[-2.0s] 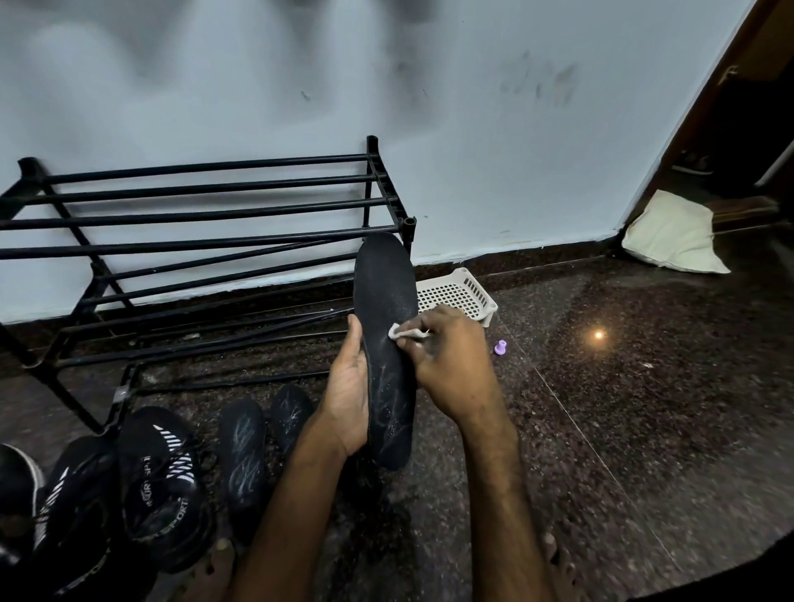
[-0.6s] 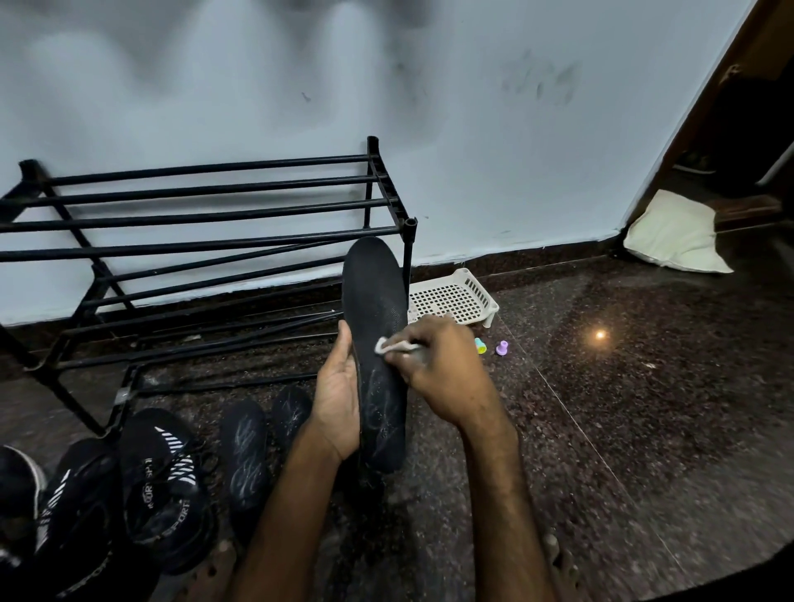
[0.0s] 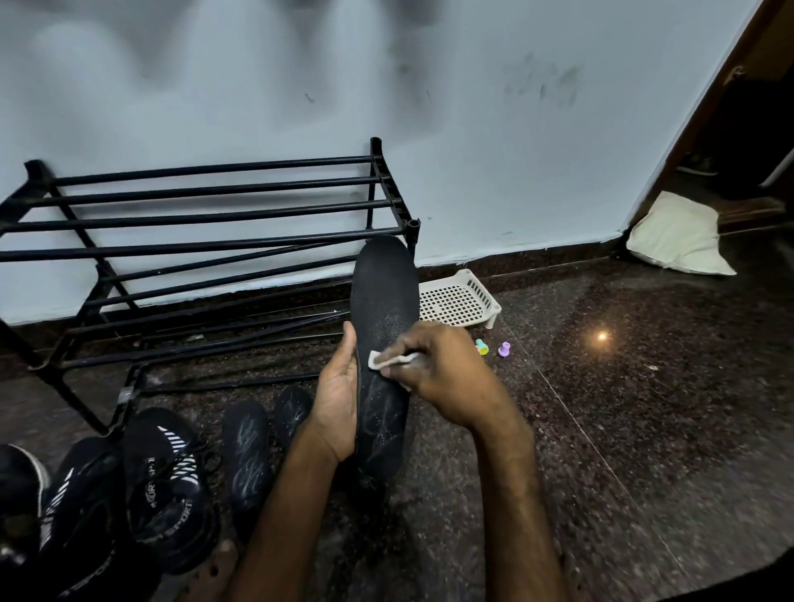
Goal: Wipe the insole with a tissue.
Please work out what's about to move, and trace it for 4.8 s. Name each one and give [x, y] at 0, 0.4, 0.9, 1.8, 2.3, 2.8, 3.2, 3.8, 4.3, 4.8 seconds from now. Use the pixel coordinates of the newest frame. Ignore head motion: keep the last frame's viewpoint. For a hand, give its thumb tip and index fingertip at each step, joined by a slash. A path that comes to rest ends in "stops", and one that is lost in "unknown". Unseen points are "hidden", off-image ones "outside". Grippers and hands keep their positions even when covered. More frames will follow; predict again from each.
black insole: [383, 355] [390, 360] [398, 364] [401, 376] [404, 384] [400, 366] [404, 369] [406, 380] [389, 372] [385, 370]
white tissue: [388, 360] [410, 347] [416, 323] [426, 337] [453, 288] [441, 335] [434, 345] [458, 296] [475, 308] [477, 339]
left hand: [357, 326]/[418, 340] [362, 325]/[419, 337] [379, 331]/[430, 341] [394, 339]/[445, 374] [395, 340]/[446, 378] [384, 328]/[445, 356] [390, 331]/[448, 360] [392, 336]/[445, 367] [371, 325]/[429, 346] [362, 319]/[425, 340]
right hand: [384, 367]/[379, 355] [404, 354]/[400, 342] [408, 333]/[407, 319] [418, 341]/[409, 328] [454, 297]/[443, 280] [439, 343]/[429, 329] [431, 350]/[421, 340] [452, 306]/[446, 292] [463, 313]/[465, 295] [456, 333]/[459, 326]

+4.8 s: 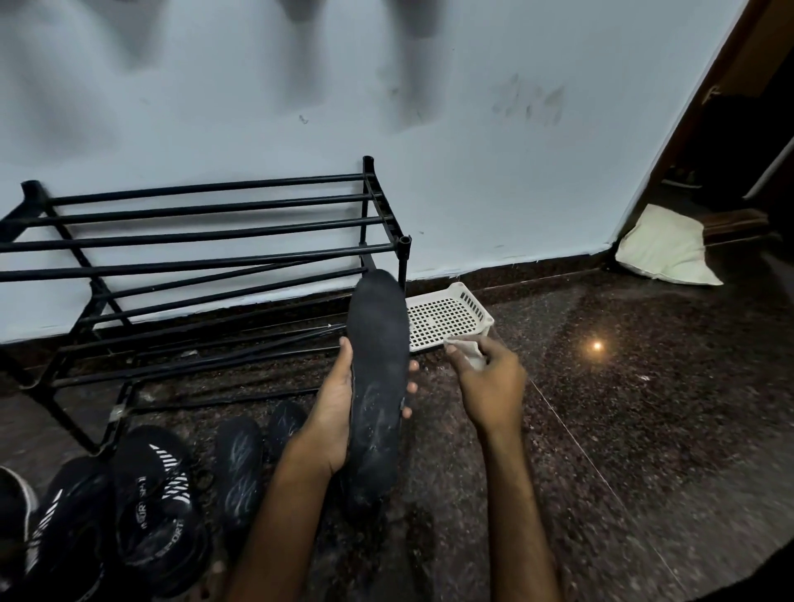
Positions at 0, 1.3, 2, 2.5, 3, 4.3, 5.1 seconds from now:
black insole: [377, 385] [315, 339] [318, 341] [313, 339] [317, 337] [327, 337] [338, 340]
white tissue: [468, 353] [359, 395] [359, 389] [378, 389] [376, 374] [377, 370] [379, 386]
left hand: [354, 335]/[417, 355] [292, 330]/[352, 330] [296, 333]/[348, 326] [289, 334]/[349, 318] [296, 336]/[352, 316] [309, 331]/[362, 316] [323, 332]/[377, 325]
right hand: [447, 347]/[450, 340] [343, 400]/[346, 393] [343, 394]/[347, 386] [360, 390]/[368, 379] [362, 379]/[367, 376] [362, 375]/[367, 367] [363, 389]/[369, 384]

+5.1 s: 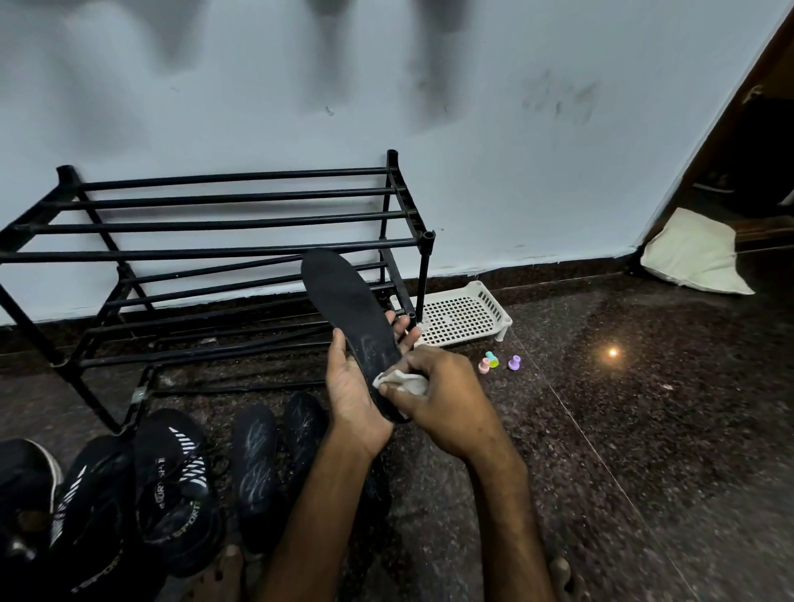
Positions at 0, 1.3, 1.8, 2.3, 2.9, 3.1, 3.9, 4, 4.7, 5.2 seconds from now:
black insole: [360, 333] [385, 325] [396, 330] [400, 330] [406, 336] [406, 330] [396, 335] [395, 330] [405, 337] [395, 332]
white tissue: [399, 381] [418, 357] [418, 354] [405, 355] [425, 340] [419, 355] [425, 332] [406, 354] [412, 376] [404, 394]
left hand: [345, 324]/[398, 319] [362, 327]/[415, 325] [378, 336]/[432, 335] [383, 338]/[429, 339] [386, 341]/[424, 336] [384, 337]/[423, 331] [376, 334]/[414, 327] [374, 334]/[417, 327] [382, 340]/[422, 339] [371, 336]/[413, 331]
right hand: [383, 383]/[389, 378] [406, 364]/[409, 355] [407, 357]/[409, 349] [390, 362]/[385, 350] [420, 343]/[419, 331] [414, 360]/[409, 350] [418, 342]/[415, 327] [401, 361]/[394, 348] [400, 383]/[398, 372] [395, 401]/[386, 387]

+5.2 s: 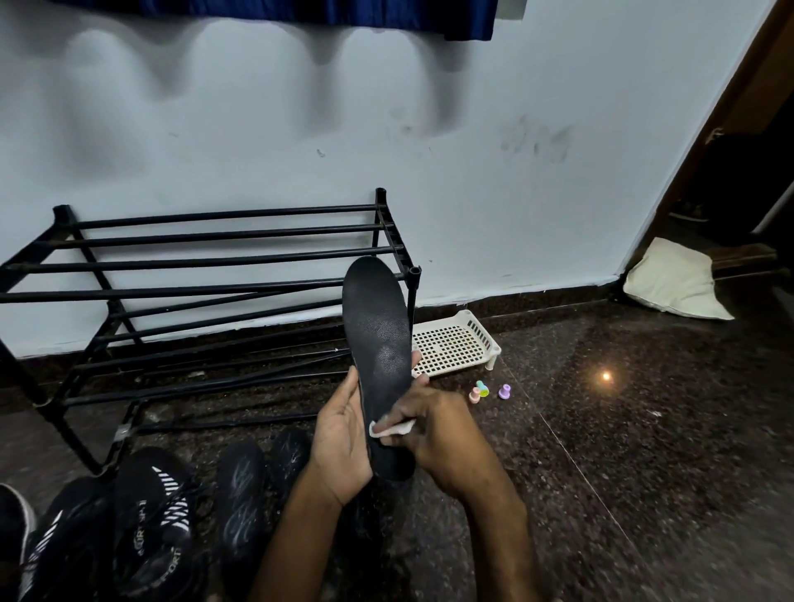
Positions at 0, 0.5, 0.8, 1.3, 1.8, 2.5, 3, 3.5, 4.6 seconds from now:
black insole: [382, 366] [364, 367] [364, 366] [400, 385] [403, 409] [350, 391] [397, 471] [435, 488] [432, 470]
white tissue: [391, 429] [377, 436] [382, 434] [394, 371] [422, 298] [387, 466] [434, 517] [457, 542] hidden
black insole with chalky marks: [355, 522] [355, 522] [355, 522] [355, 522] [355, 522] [355, 522] [355, 522] [355, 522] [365, 432]
left hand: [359, 370]/[401, 365] [346, 366]/[392, 358] [346, 370]/[388, 365] [392, 386]/[419, 381] [398, 402]/[429, 400] [332, 379]/[371, 370] [376, 461]/[390, 454] [407, 499]/[415, 494] [339, 501]/[341, 488]
right hand: [382, 437]/[373, 423] [366, 442]/[359, 430] [370, 444]/[364, 429] [395, 373]/[384, 364] [418, 301]/[412, 292] [377, 481]/[374, 468] [435, 502]/[426, 508] [451, 520]/[446, 538] [380, 496]/[384, 510]

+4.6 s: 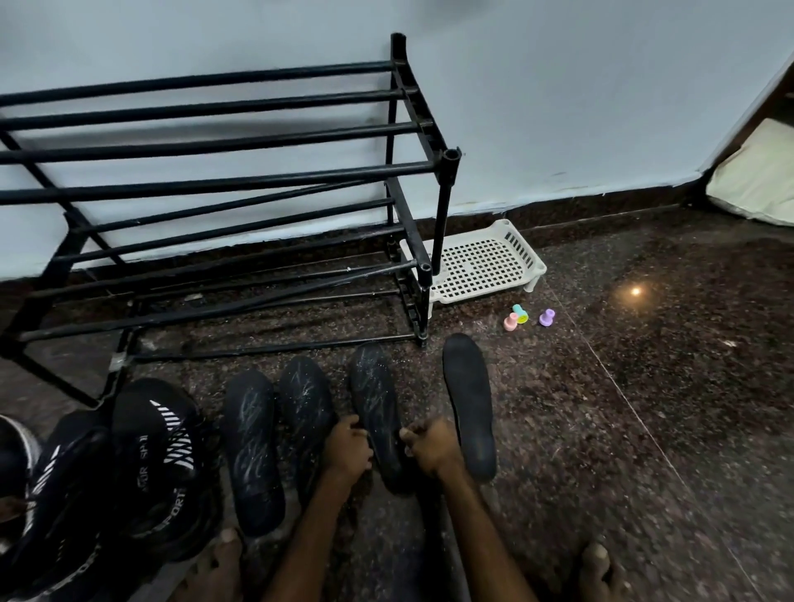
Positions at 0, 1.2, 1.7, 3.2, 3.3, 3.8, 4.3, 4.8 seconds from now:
white tissue: hidden [408, 426] [423, 337] [419, 269] [366, 356] [390, 463] [406, 398] [436, 371]
black insole with chalky marks: [378, 416] [224, 538] [288, 439] [356, 524] [355, 514] [338, 443] [279, 373] [295, 414]
left hand: [357, 434]/[359, 420] [251, 293]/[356, 294] [231, 267]/[359, 265] [356, 292]/[433, 305] [343, 286]/[427, 300] [315, 275]/[400, 283] [220, 263]/[318, 252] [263, 276]/[352, 265]
right hand: [402, 432]/[407, 447] [375, 408]/[376, 419] [407, 348]/[407, 327] [424, 288]/[418, 264] [372, 369]/[363, 358] [373, 458]/[366, 446] [405, 407]/[396, 397] [430, 378]/[421, 369]

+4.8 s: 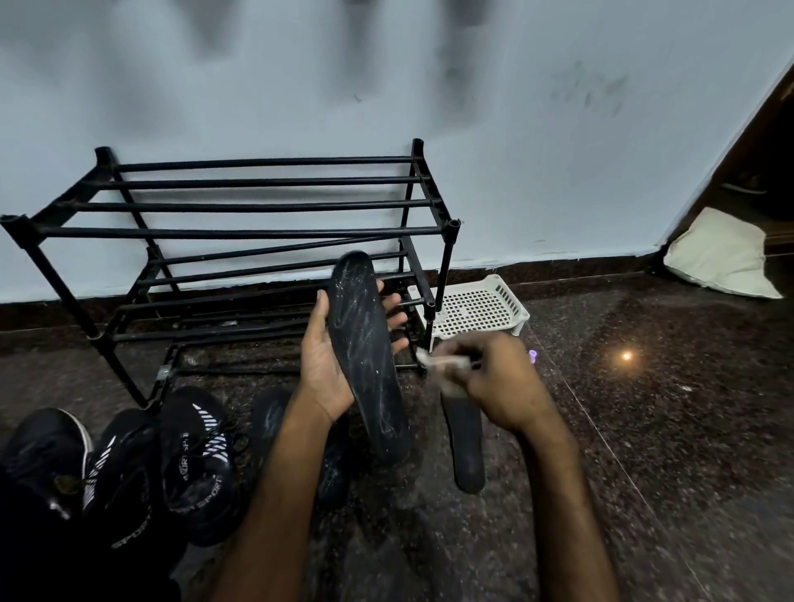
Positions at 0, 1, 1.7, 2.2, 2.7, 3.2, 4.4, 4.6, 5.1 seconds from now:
white tissue: [440, 362] [424, 341] [419, 481] [423, 473] [430, 447] [466, 343] [451, 321] [424, 337] [448, 314]
black insole with chalky marks: [367, 356] [391, 379] [368, 360] [369, 366] [371, 372] [410, 424] [423, 421] [411, 422] [417, 422]
left hand: [329, 293]/[383, 292] [354, 305]/[419, 319] [334, 293]/[382, 294] [337, 298]/[386, 299] [342, 302]/[391, 304] [388, 334]/[440, 345] [408, 327]/[450, 339] [396, 324]/[440, 338] [400, 326]/[443, 338]
right hand: [436, 368]/[431, 360] [422, 345]/[414, 334] [412, 471]/[402, 464] [416, 459]/[407, 454] [421, 440]/[415, 437] [474, 322]/[465, 327] [446, 314]/[446, 308] [411, 335]/[411, 328] [443, 313]/[444, 303]

